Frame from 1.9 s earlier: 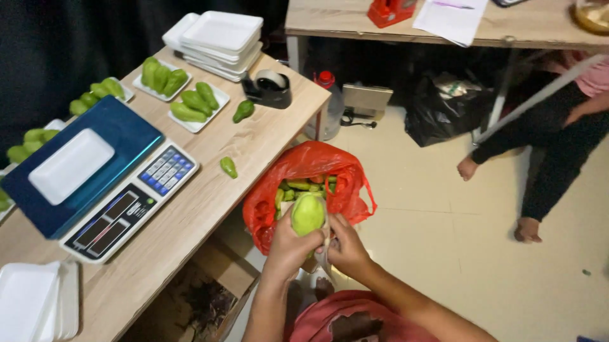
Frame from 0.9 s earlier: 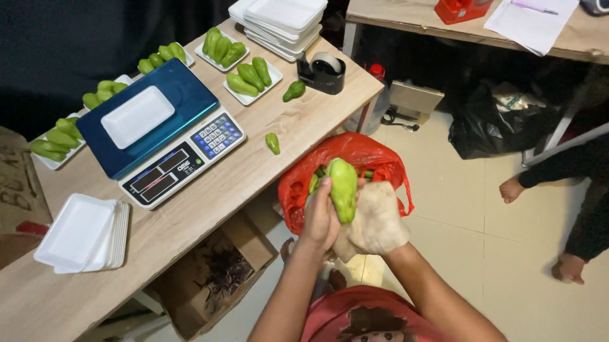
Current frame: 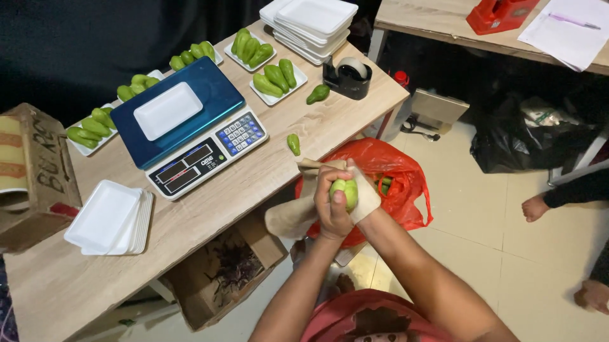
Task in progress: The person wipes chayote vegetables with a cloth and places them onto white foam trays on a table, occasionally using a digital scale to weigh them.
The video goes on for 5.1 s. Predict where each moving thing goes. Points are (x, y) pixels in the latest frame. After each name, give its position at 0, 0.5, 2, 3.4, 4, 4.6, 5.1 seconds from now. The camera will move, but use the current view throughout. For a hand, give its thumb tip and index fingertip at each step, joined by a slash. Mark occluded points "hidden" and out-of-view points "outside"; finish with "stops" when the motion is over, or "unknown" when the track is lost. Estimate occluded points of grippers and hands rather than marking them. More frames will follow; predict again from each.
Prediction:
light green chayote: (344, 193) (335, 188) (370, 201) (331, 197) (284, 166) (249, 132) (168, 88)
beige wiping cloth: (328, 198) (376, 198) (343, 196) (351, 211) (312, 184) (265, 174) (286, 171)
left hand: (334, 192)/(348, 177) (306, 172)/(335, 165) (375, 217)/(364, 182) (339, 187)/(339, 191) (290, 172)/(280, 166) (255, 133)/(259, 139) (168, 86)/(171, 89)
right hand: (340, 158)/(329, 167) (372, 156)/(354, 170) (361, 166)/(356, 170) (345, 176)/(335, 174) (293, 148)/(289, 150) (251, 143)/(267, 145) (300, 144)/(290, 148)

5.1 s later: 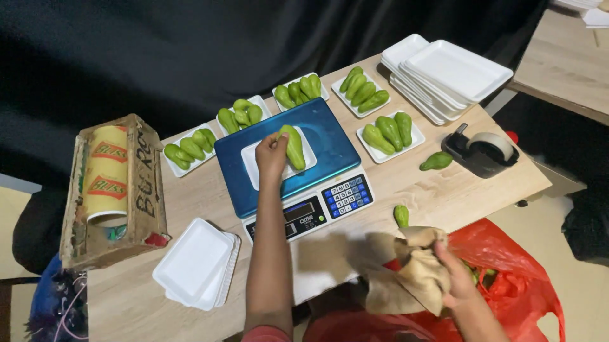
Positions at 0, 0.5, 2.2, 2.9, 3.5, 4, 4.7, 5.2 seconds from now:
beige wiping cloth: (411, 273) (492, 300) outside (562, 312) (520, 302) (543, 293) (530, 307) (510, 296)
light green chayote: hidden hidden hidden (488, 288) (514, 287) (543, 310) (530, 325) (516, 315)
left hand: (285, 135)/(283, 133) (289, 138)/(289, 141) (392, 264)/(387, 269) (502, 318)/(465, 278) (527, 323)/(492, 283) outside/(528, 297) outside/(518, 301) (513, 328)/(510, 295)
right hand: (434, 244)/(421, 246) (565, 292)/(564, 306) outside (607, 331)/(562, 333) (526, 321)/(501, 292) (544, 253)/(526, 255) (508, 275)/(510, 289) (515, 276)/(491, 277)

